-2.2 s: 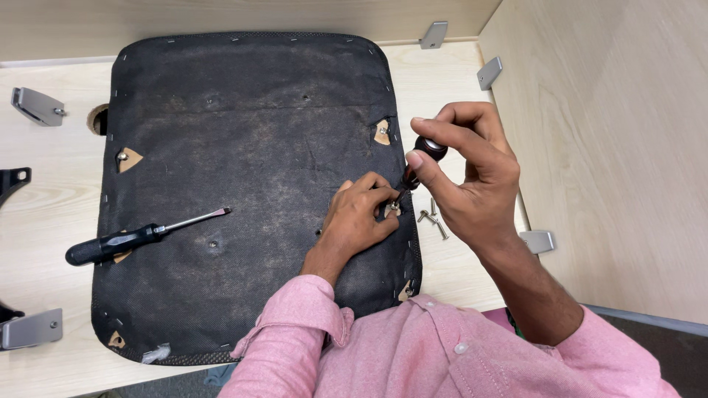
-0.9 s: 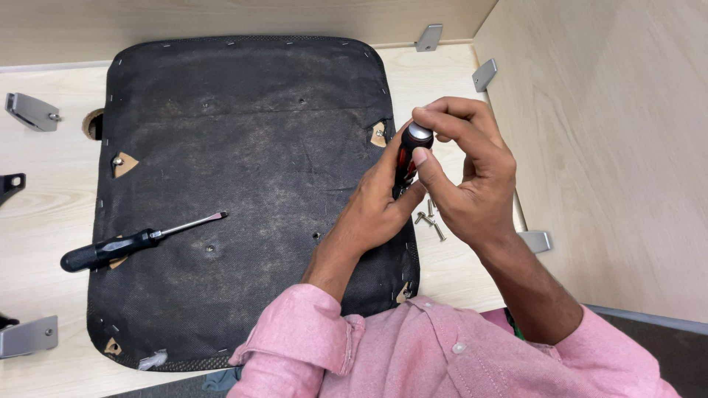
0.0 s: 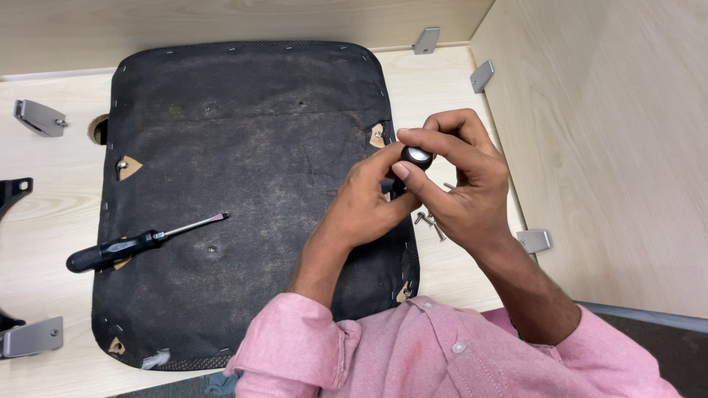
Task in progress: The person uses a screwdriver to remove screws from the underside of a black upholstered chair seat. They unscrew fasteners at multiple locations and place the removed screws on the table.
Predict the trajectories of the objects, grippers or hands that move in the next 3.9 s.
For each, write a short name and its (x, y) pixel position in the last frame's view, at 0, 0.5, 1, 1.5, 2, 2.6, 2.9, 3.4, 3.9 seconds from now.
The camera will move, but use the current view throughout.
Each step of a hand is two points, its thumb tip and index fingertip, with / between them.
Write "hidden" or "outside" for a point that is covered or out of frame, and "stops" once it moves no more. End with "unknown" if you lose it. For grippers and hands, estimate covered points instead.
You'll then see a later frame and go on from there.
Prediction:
red and black screwdriver: (412, 165) (411, 163) (414, 161) (424, 162) (416, 161) (420, 152) (413, 168) (443, 153) (451, 152)
left hand: (422, 191)/(418, 150) (428, 180)/(404, 159) (419, 187)/(420, 145) (435, 175)/(406, 154) (411, 190)/(412, 157) (431, 184)/(407, 170) (402, 211)/(398, 185) (396, 215)/(387, 204) (405, 191)/(386, 202)
right hand: (398, 170)/(404, 134) (420, 161)/(411, 118) (410, 158)/(423, 110) (406, 154)/(405, 133) (415, 157)/(429, 118) (407, 154)/(424, 118) (416, 153)/(416, 120) (477, 120)/(488, 104) (506, 145)/(495, 151)

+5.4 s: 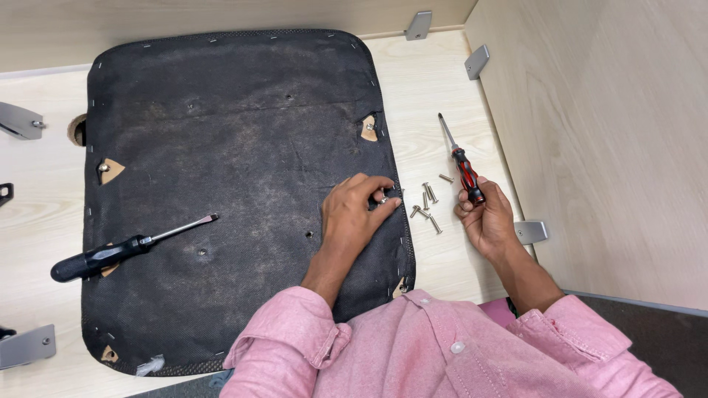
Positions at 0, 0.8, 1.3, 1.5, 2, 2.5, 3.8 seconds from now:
left hand: (396, 204)/(388, 189) (403, 202)/(373, 206) (389, 209)/(380, 200) (395, 202)/(387, 187) (406, 194)/(384, 194) (395, 207)/(386, 200) (394, 191)/(376, 199)

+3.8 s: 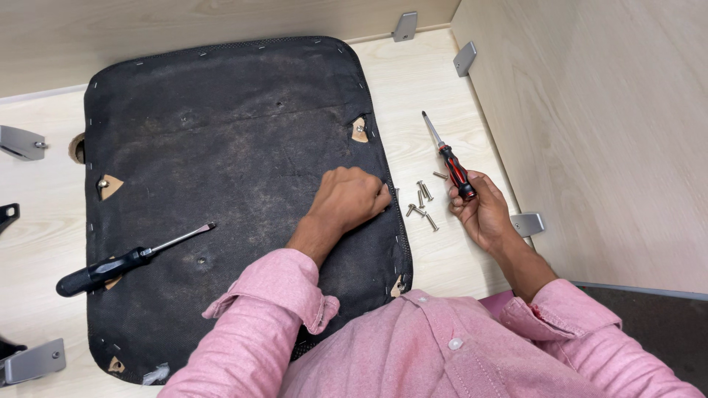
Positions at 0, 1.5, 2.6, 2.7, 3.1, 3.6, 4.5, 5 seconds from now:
left hand: (385, 189)/(368, 197) (394, 209)/(371, 190) (379, 206)/(386, 196) (382, 207)/(379, 196) (390, 192)/(367, 193) (396, 195)/(372, 188) (406, 179)/(415, 167) (411, 163)/(412, 171)

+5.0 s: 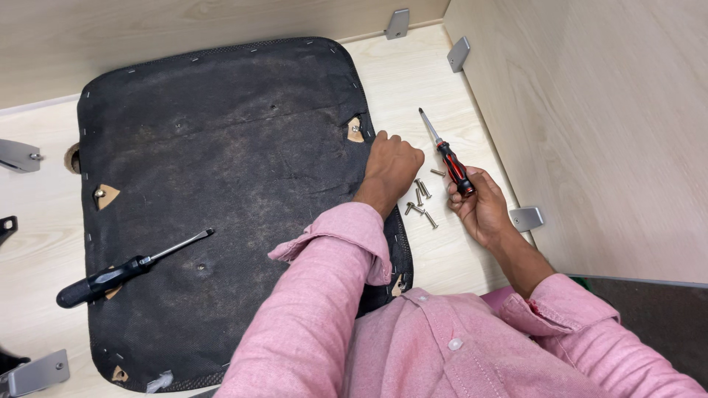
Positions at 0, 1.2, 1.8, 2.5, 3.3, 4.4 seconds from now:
red and black screwdriver: (447, 155) (461, 147) (427, 120) (399, 121) (396, 120) (367, 83)
left hand: (408, 162)/(409, 170) (416, 176)/(422, 150) (387, 178)/(358, 137) (388, 174)/(335, 110) (382, 176)/(354, 124) (371, 168)/(348, 123)
right hand: (471, 170)/(462, 170) (463, 176)/(461, 164) (439, 160)/(439, 139) (424, 138)/(431, 115) (407, 127)/(415, 94) (373, 68)/(369, 10)

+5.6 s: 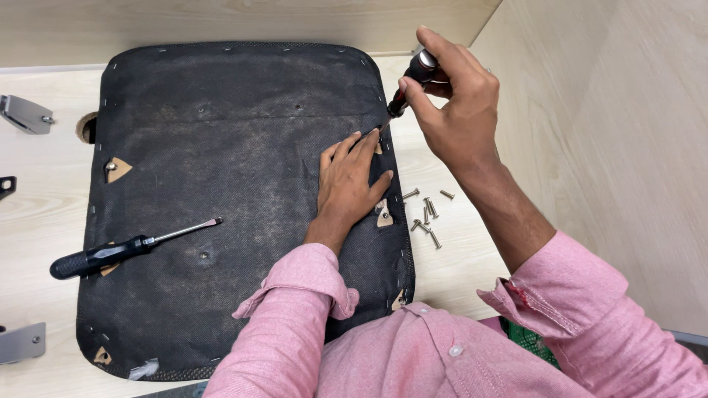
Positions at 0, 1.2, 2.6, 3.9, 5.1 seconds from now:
left hand: (389, 175)/(373, 132) (382, 141)/(381, 131) stops
right hand: (404, 78)/(418, 32) (403, 83)/(417, 36) (395, 84)/(399, 31) (394, 78)/(407, 36) (376, 88)/(387, 41)

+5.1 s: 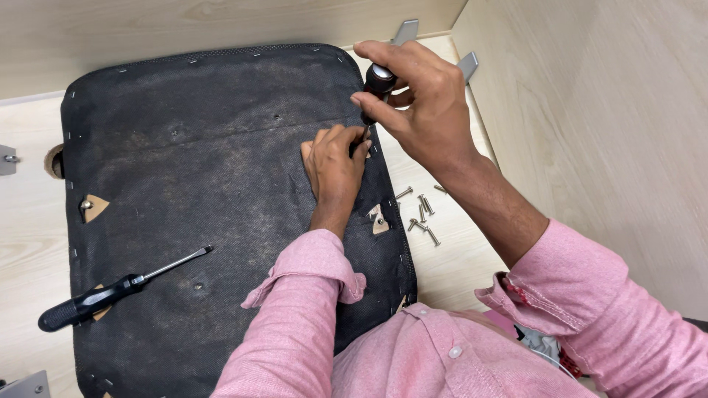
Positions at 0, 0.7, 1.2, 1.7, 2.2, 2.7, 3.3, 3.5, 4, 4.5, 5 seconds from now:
red and black screwdriver: (374, 99) (381, 100) (377, 108) (381, 109) (375, 116) (375, 105) (356, 111) (350, 103) (360, 99) (363, 98) (369, 105)
silver screw: hidden hidden (364, 148) (362, 148) (361, 147) (358, 140) (353, 137) (351, 136) (352, 137) (354, 140) hidden
right hand: (354, 98)/(359, 48) (369, 97)/(361, 43) (359, 80)/(352, 39) (374, 100)/(358, 62) (377, 106)/(365, 75) (371, 96)/(376, 53) (343, 122)/(345, 86) (360, 107)/(352, 76) (372, 96)/(363, 61) (375, 89)/(365, 54) (378, 98)/(373, 52)

